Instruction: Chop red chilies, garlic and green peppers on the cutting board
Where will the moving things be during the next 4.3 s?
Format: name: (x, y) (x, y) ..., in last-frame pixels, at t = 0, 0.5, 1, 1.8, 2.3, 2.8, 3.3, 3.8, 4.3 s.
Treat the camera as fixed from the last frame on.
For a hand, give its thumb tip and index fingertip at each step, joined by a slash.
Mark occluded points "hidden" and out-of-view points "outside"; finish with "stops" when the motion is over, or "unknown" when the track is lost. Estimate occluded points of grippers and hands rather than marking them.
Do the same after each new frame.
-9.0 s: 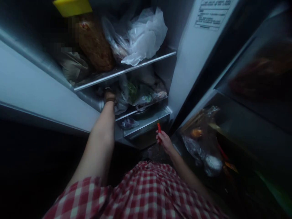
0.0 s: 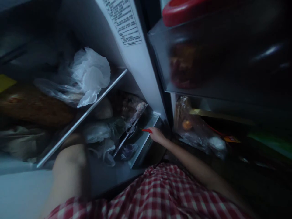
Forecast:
long red chili: (148, 131) (150, 132) (146, 136) (151, 131) (151, 131) (149, 134) (151, 121) (103, 80) (78, 35)
white plastic bag: (90, 74) (90, 74) (90, 74) hidden hidden (93, 76) (87, 70) (82, 73) (80, 71)
right hand: (150, 133)/(146, 131) (152, 134)/(149, 133) (149, 137)/(144, 136) (154, 134)/(148, 133) (153, 134)/(147, 132) (150, 136)/(144, 135) (147, 120)/(145, 119) (100, 83)/(93, 77) (70, 37)/(72, 40)

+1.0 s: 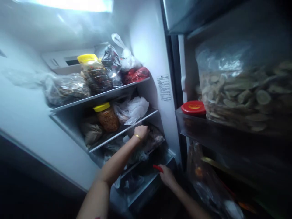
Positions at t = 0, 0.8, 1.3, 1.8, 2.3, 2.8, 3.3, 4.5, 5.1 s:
long red chili: (158, 168) (165, 166) (164, 165) (162, 168) (167, 154) (148, 115) (144, 94) (152, 94) (143, 116)
right hand: (161, 172)/(156, 169) (167, 170)/(161, 166) (166, 169)/(160, 165) (162, 170)/(157, 167) (164, 152)/(161, 150) (146, 116)/(143, 112) (140, 94)/(141, 95) (147, 93)/(147, 95) (143, 118)/(140, 118)

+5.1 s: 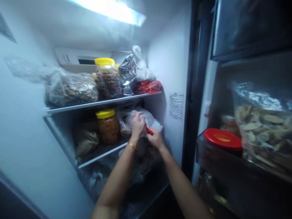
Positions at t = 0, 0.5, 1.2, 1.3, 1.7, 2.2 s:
long red chili: (149, 131) (146, 129) (143, 127) (144, 127) (142, 127) (135, 129)
left hand: (142, 119)/(143, 114) (138, 108)/(140, 107) unknown
right hand: (149, 133)/(145, 133) (144, 129)/(139, 126) (147, 128)/(142, 122) (147, 128)/(142, 122) (146, 129)/(141, 123) (139, 133)/(135, 128)

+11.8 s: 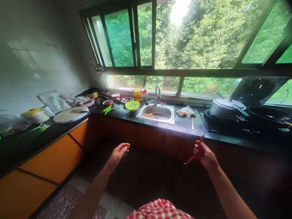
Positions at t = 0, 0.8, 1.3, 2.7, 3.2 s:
long red chili: (197, 152) (158, 105) (156, 105) (160, 103) (156, 106)
left hand: (128, 147)/(130, 146) (151, 101)/(153, 101) (156, 102)/(157, 104) (154, 107)/(154, 109) (159, 101)/(159, 103)
right hand: (199, 143)/(196, 143) (160, 102)/(159, 102) (158, 102)/(157, 102) (162, 99)/(162, 100) (157, 101)/(157, 103)

